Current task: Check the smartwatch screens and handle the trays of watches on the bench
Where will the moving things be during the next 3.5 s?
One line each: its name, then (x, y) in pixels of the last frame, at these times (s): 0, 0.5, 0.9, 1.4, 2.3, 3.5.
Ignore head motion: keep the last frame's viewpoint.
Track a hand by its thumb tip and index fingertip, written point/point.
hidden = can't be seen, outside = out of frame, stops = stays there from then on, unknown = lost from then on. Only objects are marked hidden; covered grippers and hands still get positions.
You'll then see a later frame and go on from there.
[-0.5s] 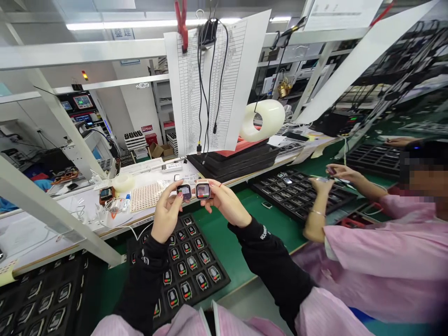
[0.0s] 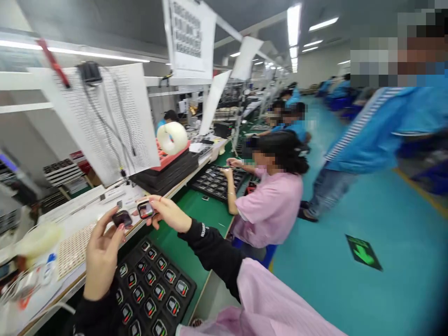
square smartwatch with pale gold case: (122, 220) (155, 207) (131, 219) (94, 243) (92, 248) (119, 303)
square smartwatch with pale gold case: (146, 210) (173, 201) (149, 213) (117, 230) (116, 236) (149, 257)
left hand: (126, 223)/(117, 208) (158, 213)/(150, 197) (137, 225)/(129, 208) (103, 246)/(92, 230) (98, 249)/(90, 237) (125, 301)/(119, 294)
right hand: (146, 201)/(137, 204) (175, 208)/(165, 196) (151, 222)/(143, 206) (114, 240)/(109, 222) (114, 241)/(108, 230) (147, 266)/(146, 250)

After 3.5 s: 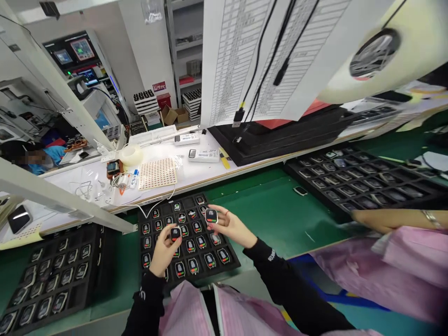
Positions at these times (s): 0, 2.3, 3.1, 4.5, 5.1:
square smartwatch with lit test screen: hidden (180, 213) (206, 233) (210, 249) (212, 249)
left hand: (181, 236)/(176, 225) (180, 225)/(174, 212) (207, 241)/(204, 222) (215, 259)/(206, 234) (223, 267)/(206, 233)

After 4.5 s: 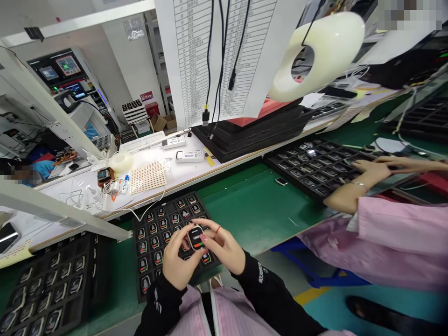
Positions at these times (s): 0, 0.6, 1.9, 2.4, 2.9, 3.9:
square smartwatch with lit test screen: (197, 237) (198, 237) (189, 249) (171, 244) (164, 237) (184, 208)
left hand: (202, 246)/(192, 224) (209, 252)/(194, 225) (200, 264)/(189, 235) (178, 253)/(169, 232) (174, 249)/(164, 226) (190, 217)/(181, 199)
right hand: (200, 235)/(194, 223) (207, 246)/(206, 242) (195, 250)/(188, 248) (171, 222)/(159, 204) (170, 245)/(167, 246) (232, 229)/(228, 229)

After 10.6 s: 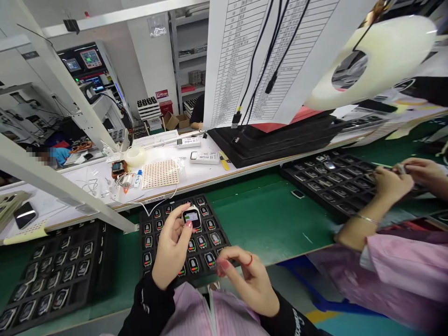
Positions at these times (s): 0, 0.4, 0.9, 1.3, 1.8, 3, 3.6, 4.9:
square smartwatch with lit test screen: (192, 218) (184, 224) (161, 242) (141, 247) (135, 209) (174, 237) (170, 243) (206, 233)
clear protective screen film: (215, 264) (208, 243) (171, 208) (175, 258) (185, 260) (178, 242) (170, 244) (207, 234)
left hand: (190, 221)/(188, 206) (184, 226)/(180, 211) (162, 247)/(156, 231) (146, 253)/(136, 234) (144, 214)/(130, 195) (180, 245)/(170, 222) (175, 250)/(167, 229) (208, 243)/(207, 220)
right hand: (221, 258)/(219, 267) (213, 243)/(209, 247) (171, 206)/(178, 188) (173, 257)/(173, 237) (185, 264)/(182, 253) (183, 242)/(185, 241) (171, 243)/(178, 244) (212, 231)/(215, 236)

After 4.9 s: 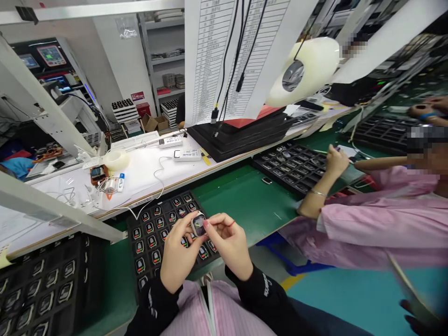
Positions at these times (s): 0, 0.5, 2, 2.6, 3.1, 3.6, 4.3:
square smartwatch with lit test screen: (199, 225) (206, 219) (237, 220) (236, 226) (196, 219) (169, 202) (189, 192)
clear protective screen film: (200, 225) (208, 218) hidden hidden hidden hidden hidden
left hand: (201, 234)/(198, 213) (208, 229)/(205, 208) (236, 229)/(238, 207) (235, 235)/(237, 214) (197, 224)/(193, 210) (173, 203)/(168, 197) (192, 193)/(188, 191)
right hand: (204, 221)/(207, 226) (213, 217)/(214, 223) (245, 216)/(229, 212) (245, 215)/(227, 218) (223, 221)/(211, 222) (243, 234)/(236, 234) (253, 229)/(241, 231)

